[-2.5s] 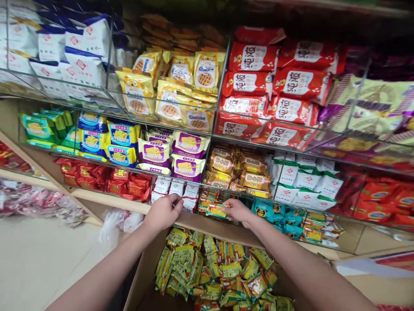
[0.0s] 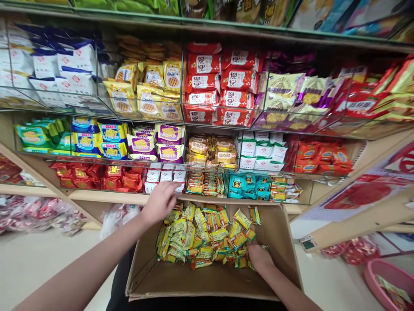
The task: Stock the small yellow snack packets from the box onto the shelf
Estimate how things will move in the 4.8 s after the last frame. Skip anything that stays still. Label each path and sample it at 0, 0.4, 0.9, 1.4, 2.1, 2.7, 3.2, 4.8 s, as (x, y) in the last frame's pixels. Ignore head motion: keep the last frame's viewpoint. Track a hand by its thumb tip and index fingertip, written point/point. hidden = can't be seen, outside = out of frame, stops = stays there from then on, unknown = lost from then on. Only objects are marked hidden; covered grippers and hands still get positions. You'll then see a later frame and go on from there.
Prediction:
bunch of small yellow snack packets: hidden (237, 244) (227, 234) (227, 229) (226, 230) (204, 189) (192, 188) hidden
left hand: (176, 197)/(182, 188) (219, 237)/(217, 221) (227, 232)/(222, 225) (225, 218)/(225, 212) (222, 224)/(223, 213) (171, 186)/(170, 191) (170, 187)/(169, 193) (172, 184)/(174, 179)
right hand: (256, 251)/(247, 251) (245, 242)/(246, 236) (234, 225)/(238, 235) (234, 245)/(233, 243) (233, 236)/(232, 226) (208, 191)/(207, 186) (198, 195)/(194, 187) (240, 245)/(238, 239)

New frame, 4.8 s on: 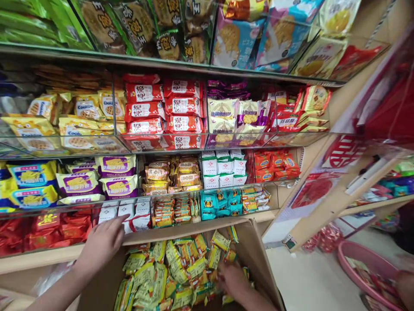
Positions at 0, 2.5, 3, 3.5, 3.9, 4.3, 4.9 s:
left hand: (127, 227)/(131, 218) (124, 236)/(124, 244) (123, 235)/(125, 242) (123, 235)/(124, 242) (124, 233)/(123, 241) (124, 233)/(121, 242) (173, 273)/(176, 261)

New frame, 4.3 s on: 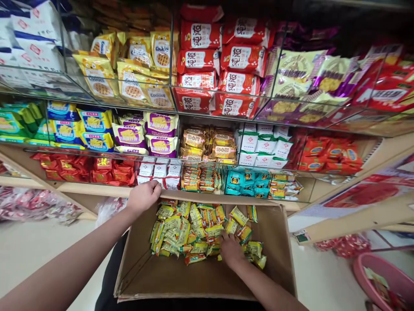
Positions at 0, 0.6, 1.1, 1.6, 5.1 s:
bunch of small yellow snack packets: hidden (223, 235) (218, 237) (211, 242) hidden
left hand: (160, 185)/(157, 192) (203, 226)/(204, 218) (210, 228)/(210, 241) (210, 216)/(216, 212) (165, 182)/(166, 186)
right hand: (225, 248)/(218, 241) (236, 231)/(234, 227) (233, 232)/(228, 238) (221, 261)/(220, 252) unknown

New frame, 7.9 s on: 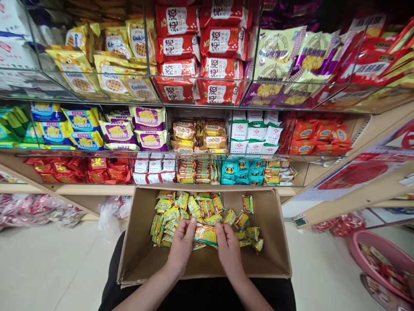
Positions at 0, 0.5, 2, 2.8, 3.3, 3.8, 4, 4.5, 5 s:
bunch of small yellow snack packets: hidden hidden hidden hidden (225, 219) (218, 224) (222, 212) (221, 216) (216, 212)
left hand: (197, 219)/(196, 230) (193, 222)/(193, 231) (153, 180)/(154, 186) unknown

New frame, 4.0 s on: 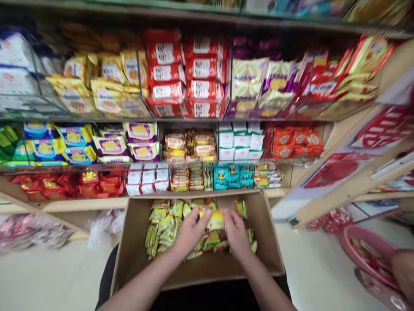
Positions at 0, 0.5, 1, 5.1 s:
left hand: (209, 214)/(213, 216) (207, 206)/(204, 220) (206, 200)/(212, 199) (200, 234)/(202, 220)
right hand: (221, 216)/(216, 218) (228, 212)/(221, 224) (214, 234)/(210, 221) (237, 232)/(232, 221)

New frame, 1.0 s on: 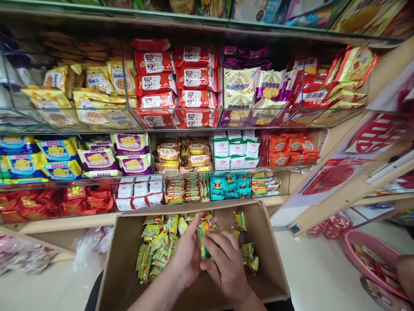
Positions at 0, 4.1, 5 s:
bunch of small yellow snack packets: hidden (234, 238) (206, 236)
left hand: (201, 215)/(208, 212) (195, 252)/(197, 235) (198, 224)/(197, 212)
right hand: (210, 256)/(206, 239) (237, 246)/(231, 233) (218, 245)/(214, 233)

